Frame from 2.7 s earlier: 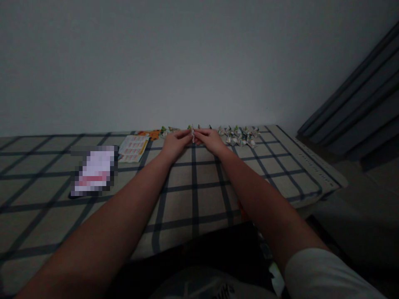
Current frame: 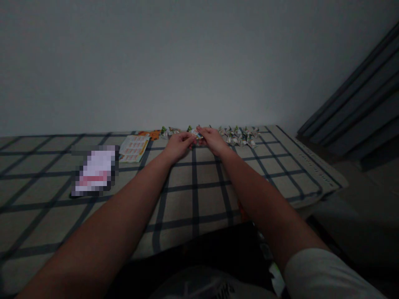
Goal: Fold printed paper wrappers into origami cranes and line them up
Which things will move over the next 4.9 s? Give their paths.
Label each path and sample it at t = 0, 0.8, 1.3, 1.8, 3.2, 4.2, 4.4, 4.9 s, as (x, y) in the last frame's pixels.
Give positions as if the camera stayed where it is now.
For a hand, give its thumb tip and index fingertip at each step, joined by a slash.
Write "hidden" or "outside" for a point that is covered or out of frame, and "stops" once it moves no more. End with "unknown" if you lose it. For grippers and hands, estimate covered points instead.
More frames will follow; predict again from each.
left hand: (198, 137)/(196, 143) (198, 137)/(196, 142) (200, 138)/(199, 144) (199, 139)/(194, 145) (194, 134)/(192, 131) (191, 130)/(190, 131) (189, 130)/(189, 130) (186, 125)/(184, 127)
right hand: (195, 125)/(197, 135) (196, 124)/(199, 134) (195, 125)/(198, 135) (194, 127)/(196, 137) (193, 135)/(194, 134) (192, 130)/(197, 131) (194, 129)/(198, 129) (197, 124)/(201, 127)

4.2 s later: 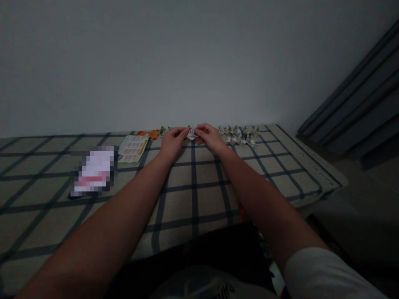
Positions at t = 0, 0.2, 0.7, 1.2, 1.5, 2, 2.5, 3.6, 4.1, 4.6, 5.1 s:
left hand: (190, 130)/(190, 131) (189, 129)/(188, 130) (185, 125)/(184, 127) (182, 123)/(180, 128) (185, 123)/(182, 125) (193, 133)/(188, 124) (190, 131)/(185, 125) (194, 132)/(194, 134) (192, 129)/(192, 137) (191, 127)/(189, 140) (194, 132)/(191, 141)
right hand: (192, 130)/(196, 130) (193, 128)/(197, 129) (196, 124)/(201, 126) (199, 123)/(203, 125) (198, 124)/(202, 126) (198, 124)/(202, 126) (197, 123)/(200, 127) (191, 134)/(192, 134) (190, 132)/(196, 138) (191, 130)/(196, 138) (191, 134)/(194, 137)

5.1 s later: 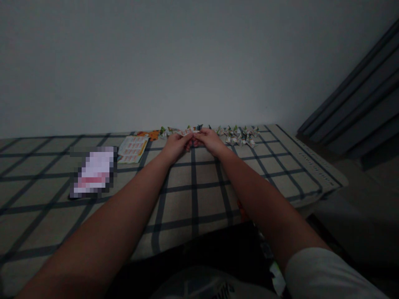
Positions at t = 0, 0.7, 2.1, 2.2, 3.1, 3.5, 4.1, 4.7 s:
printed paper origami crane: (192, 130) (192, 132) (193, 134) (193, 134) (193, 138) stops

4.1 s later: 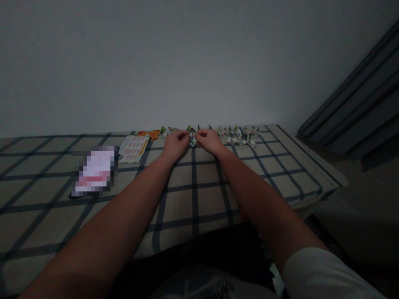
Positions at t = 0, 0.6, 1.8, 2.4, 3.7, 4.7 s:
printed paper origami crane: (193, 139) (195, 139) (212, 137) (212, 137) hidden hidden
green and yellow printed paper wrapper: (133, 149) (133, 149) (133, 149) (133, 149) (136, 144) (158, 133)
left hand: (190, 137)/(191, 136) (190, 137)/(190, 135) (209, 144)/(210, 144) (205, 142)/(206, 143) (149, 151)/(148, 152) (166, 142)/(168, 135)
right hand: (194, 136)/(195, 140) (196, 137)/(197, 141) (221, 143)/(221, 146) (215, 143)/(215, 140) (152, 150)/(152, 150) (169, 134)/(164, 138)

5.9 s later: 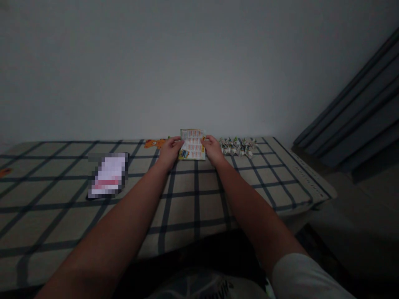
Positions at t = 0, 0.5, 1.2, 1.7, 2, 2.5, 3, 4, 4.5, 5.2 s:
left hand: (185, 142)/(182, 140) (185, 142)/(185, 138) (183, 134)/(187, 137) (191, 141)/(189, 140) (189, 141)/(187, 139) (193, 145)/(193, 145) (188, 143)/(188, 143) (188, 141)/(188, 140) (188, 140)/(187, 139) unknown

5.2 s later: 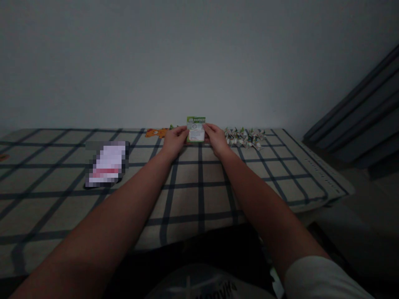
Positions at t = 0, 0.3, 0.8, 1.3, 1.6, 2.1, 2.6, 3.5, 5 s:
green and yellow printed paper wrapper: (196, 130) (196, 130) (194, 126) (192, 126) (190, 126) (193, 132) (188, 126) (194, 130) (194, 137)
right hand: (202, 125)/(201, 126) (200, 125)/(201, 129) (199, 128)/(199, 130) (199, 131)/(199, 131) (199, 133)/(198, 131) (200, 131)/(200, 128) (199, 131)/(199, 126) (200, 125)/(201, 125) (197, 129)/(197, 132)

